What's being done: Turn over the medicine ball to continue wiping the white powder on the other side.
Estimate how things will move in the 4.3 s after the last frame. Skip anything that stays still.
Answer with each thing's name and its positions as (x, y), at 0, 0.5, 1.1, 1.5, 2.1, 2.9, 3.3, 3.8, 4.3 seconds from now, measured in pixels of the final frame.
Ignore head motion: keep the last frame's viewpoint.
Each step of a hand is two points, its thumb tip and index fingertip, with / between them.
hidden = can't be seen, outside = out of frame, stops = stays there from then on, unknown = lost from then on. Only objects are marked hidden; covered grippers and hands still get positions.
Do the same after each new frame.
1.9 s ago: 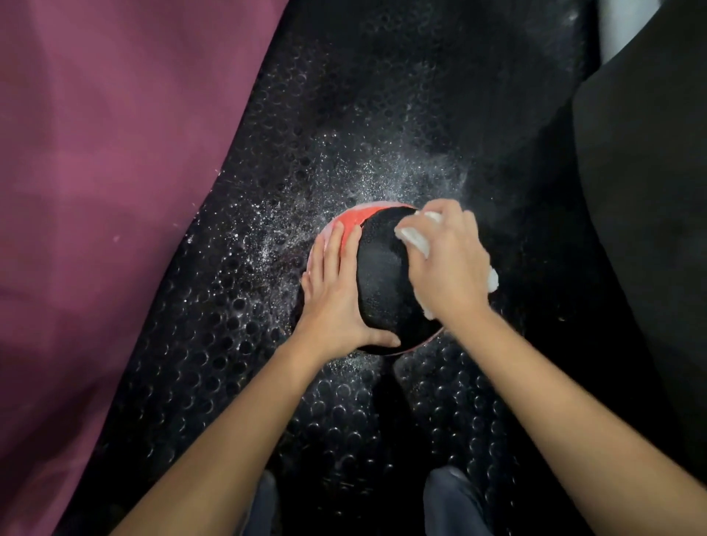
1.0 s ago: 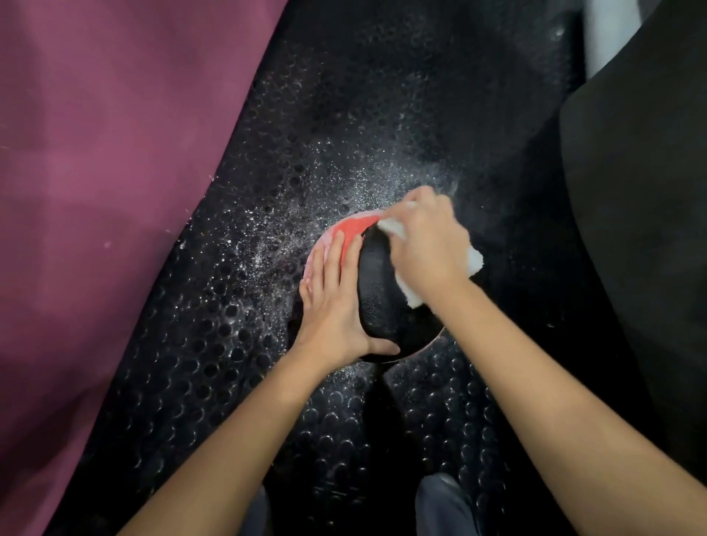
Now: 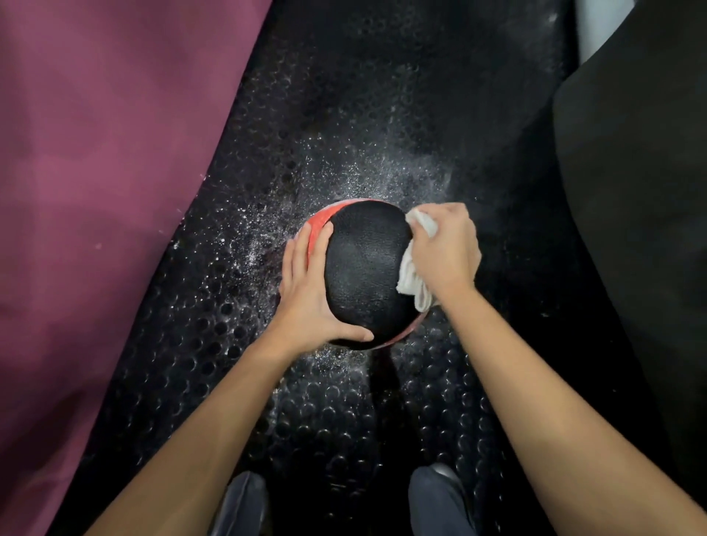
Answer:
red and black medicine ball: (365, 274) (346, 274) (353, 255) (353, 251) (353, 249) (366, 240) (372, 238) (372, 237) (360, 240)
white cloth: (416, 265) (388, 272) (390, 231) (382, 244) (379, 262) (388, 258) (407, 240) (403, 252) (404, 253)
left hand: (373, 338)/(329, 221) (359, 341)/(299, 230) (363, 322)/(310, 207) (368, 309)/(311, 203) (370, 305)/(307, 201) (368, 285)/(360, 182) (385, 273)/(373, 180) (386, 276)/(369, 180) (373, 276)/(376, 172)
right hand: (416, 215)/(403, 218) (384, 234)/(369, 230) (374, 191)/(362, 192) (378, 233)/(358, 222) (384, 262)/(359, 244) (380, 248)/(366, 243) (406, 230)/(389, 219) (396, 243)/(378, 227) (399, 215)/(385, 206)

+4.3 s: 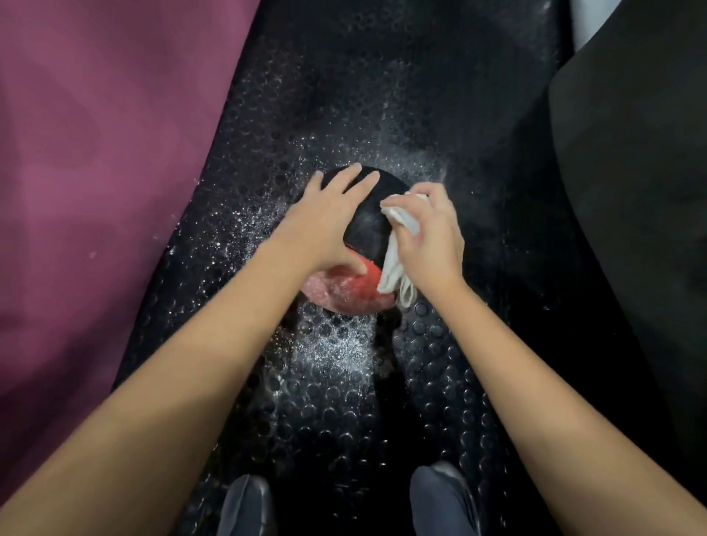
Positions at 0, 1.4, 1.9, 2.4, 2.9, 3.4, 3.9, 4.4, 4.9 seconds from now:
red and black medicine ball: (353, 240) (348, 255) (345, 255) (353, 253) (357, 261) (342, 267) (323, 268) (332, 269) (341, 267)
white cloth: (398, 252) (386, 251) (394, 274) (434, 273) (425, 306) (412, 264) (383, 268) (375, 267) (398, 251)
left hand: (367, 276)/(367, 170) (358, 300)/(346, 198) (362, 302)/(339, 197) (309, 191)/(298, 181) (288, 217)/(317, 236) (266, 241)/(288, 263) (343, 312)/(285, 198) (375, 302)/(321, 201) (385, 308)/(329, 203)
right hand: (391, 213)/(377, 205) (378, 204)/(363, 200) (394, 234)/(383, 224) (453, 237)/(448, 227) (432, 268)/(425, 273) (422, 213)/(431, 219) (358, 219)/(358, 214) (366, 263)/(350, 259) (385, 223)/(377, 216)

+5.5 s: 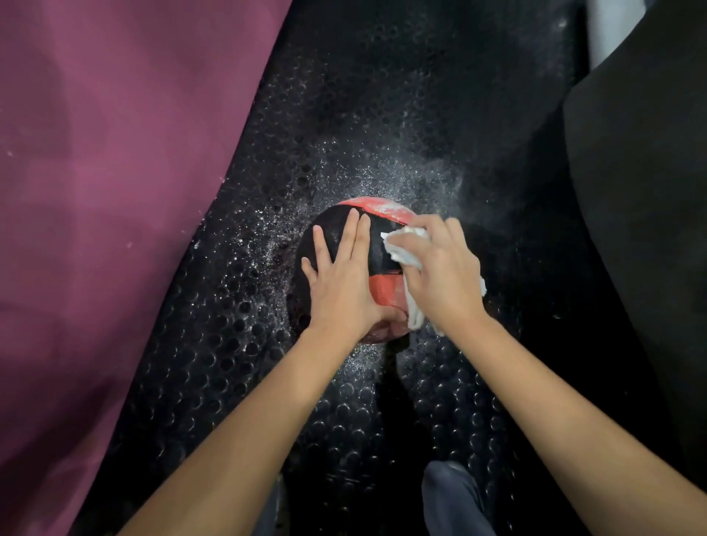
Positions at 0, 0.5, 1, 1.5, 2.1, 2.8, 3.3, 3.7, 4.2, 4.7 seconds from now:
red and black medicine ball: (367, 270) (369, 274) (367, 272) (364, 271) (367, 262) (371, 266) (355, 269) (361, 270) (358, 269) (345, 264)
white cloth: (413, 267) (425, 273) (414, 261) (406, 277) (414, 256) (422, 266) (389, 254) (393, 254) (401, 266) (386, 244)
left hand: (409, 313)/(358, 211) (409, 321)/(368, 218) (404, 318)/(358, 214) (398, 313)/(354, 215) (366, 221)/(369, 197) (358, 235)/(361, 210) (340, 230)/(343, 207) (349, 233)/(351, 211) (335, 228)/(342, 204) (317, 228)/(316, 201)
right hand: (408, 253)/(388, 241) (416, 237)/(402, 226) (410, 243)/(397, 232) (400, 273)/(383, 266) (407, 223)/(394, 210) (425, 235)/(412, 219) (385, 233)/(366, 220) (389, 241)/(371, 229) (400, 248)/(382, 233) (377, 235)/(359, 229)

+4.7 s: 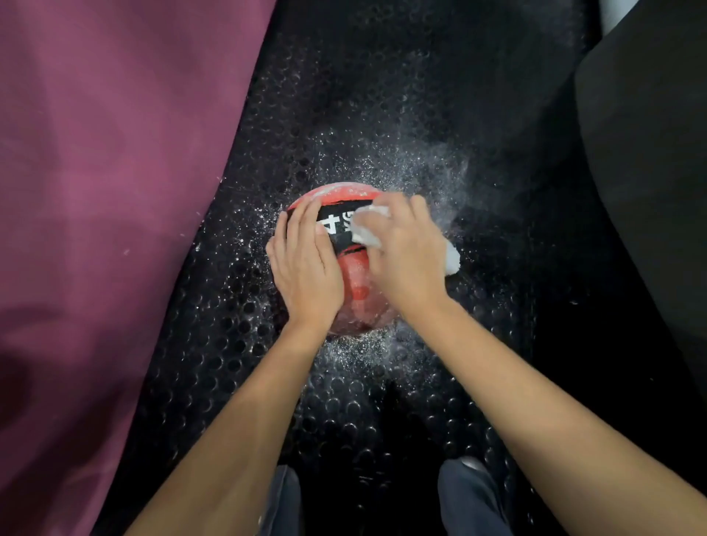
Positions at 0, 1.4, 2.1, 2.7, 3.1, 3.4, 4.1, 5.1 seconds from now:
white cloth: (387, 236) (388, 266) (393, 272) (392, 253) (393, 260) (401, 263) (402, 269) (403, 291)
left hand: (312, 224)/(312, 195) (333, 226)/(332, 197) (331, 224)/(333, 195) (348, 214)/(338, 187) (344, 218)/(340, 192) (350, 227)/(347, 198) (355, 229)/(353, 203) (352, 221)/(350, 197)
right hand: (376, 227)/(358, 222) (386, 258)/(364, 242) (394, 264)/(370, 250) (394, 240)/(374, 219) (396, 252)/(379, 227) (401, 223)/(391, 216) (399, 235)/(390, 226) (402, 277)/(383, 257)

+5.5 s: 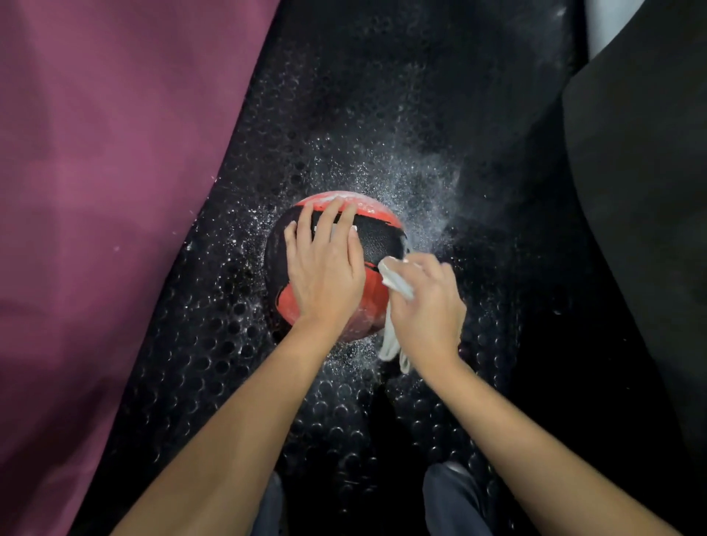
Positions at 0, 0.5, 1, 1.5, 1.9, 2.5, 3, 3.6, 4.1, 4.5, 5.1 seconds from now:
red and black medicine ball: (339, 266) (339, 267) (343, 267) (372, 286) (355, 262) (337, 262) (360, 269) (369, 269) (379, 274) (384, 269) (385, 272)
white cloth: (395, 309) (412, 311) (415, 297) (454, 310) (417, 284) (412, 263) (417, 254) (428, 259) (445, 274) (446, 270) (454, 278)
left hand: (348, 229)/(347, 204) (353, 232)/(352, 207) (272, 222)/(278, 228) (298, 247)/(323, 256) (307, 223)/(294, 203) (373, 298)/(298, 204) (394, 322)/(354, 209) (409, 319)/(372, 211) (424, 328)/(394, 221) (430, 318)/(396, 214) (435, 330)/(403, 222)
right hand: (393, 283)/(384, 264) (410, 265)/(405, 257) (415, 248)/(392, 259) (459, 261)/(451, 276) (432, 234)/(431, 244) (398, 219)/(396, 207) (401, 252)/(388, 246) (416, 256)/(404, 249) (433, 254)/(420, 244) (437, 255)/(424, 247) (452, 233)/(439, 227)

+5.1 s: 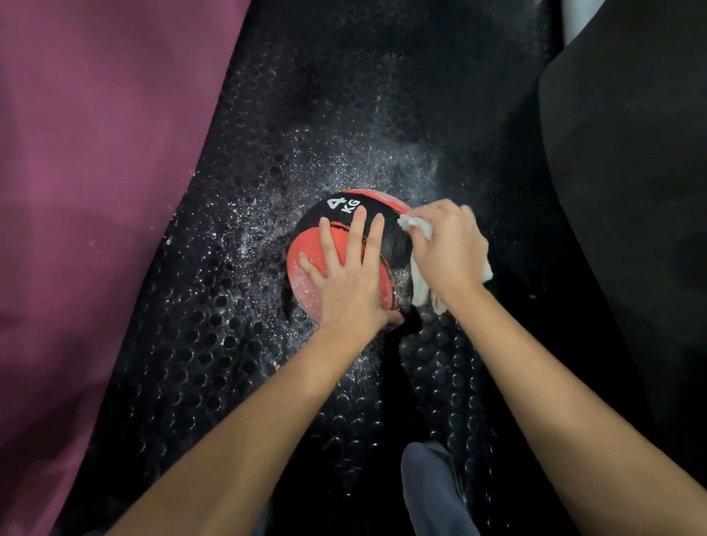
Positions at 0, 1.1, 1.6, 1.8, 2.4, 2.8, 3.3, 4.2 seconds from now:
red and black medicine ball: (357, 260) (356, 262) (358, 262) (359, 262) (356, 261) (356, 262) (346, 256) (331, 259)
white cloth: (423, 263) (403, 274) (410, 251) (409, 240) (407, 248) (409, 266) (404, 258) (384, 250)
left hand: (407, 315)/(372, 210) (408, 305)/(339, 209) (412, 308)/(341, 209) (414, 310)/(344, 206) (409, 306)/(338, 206) (407, 305)/(336, 206) (377, 300)/(357, 179) (373, 303)/(323, 193)
right hand: (420, 219)/(408, 214) (389, 247)/(377, 246) (382, 211)/(377, 203) (375, 192)/(371, 192) (388, 198)/(386, 198) (395, 228)/(384, 225) (380, 212)/(370, 209) (361, 211)/(352, 206)

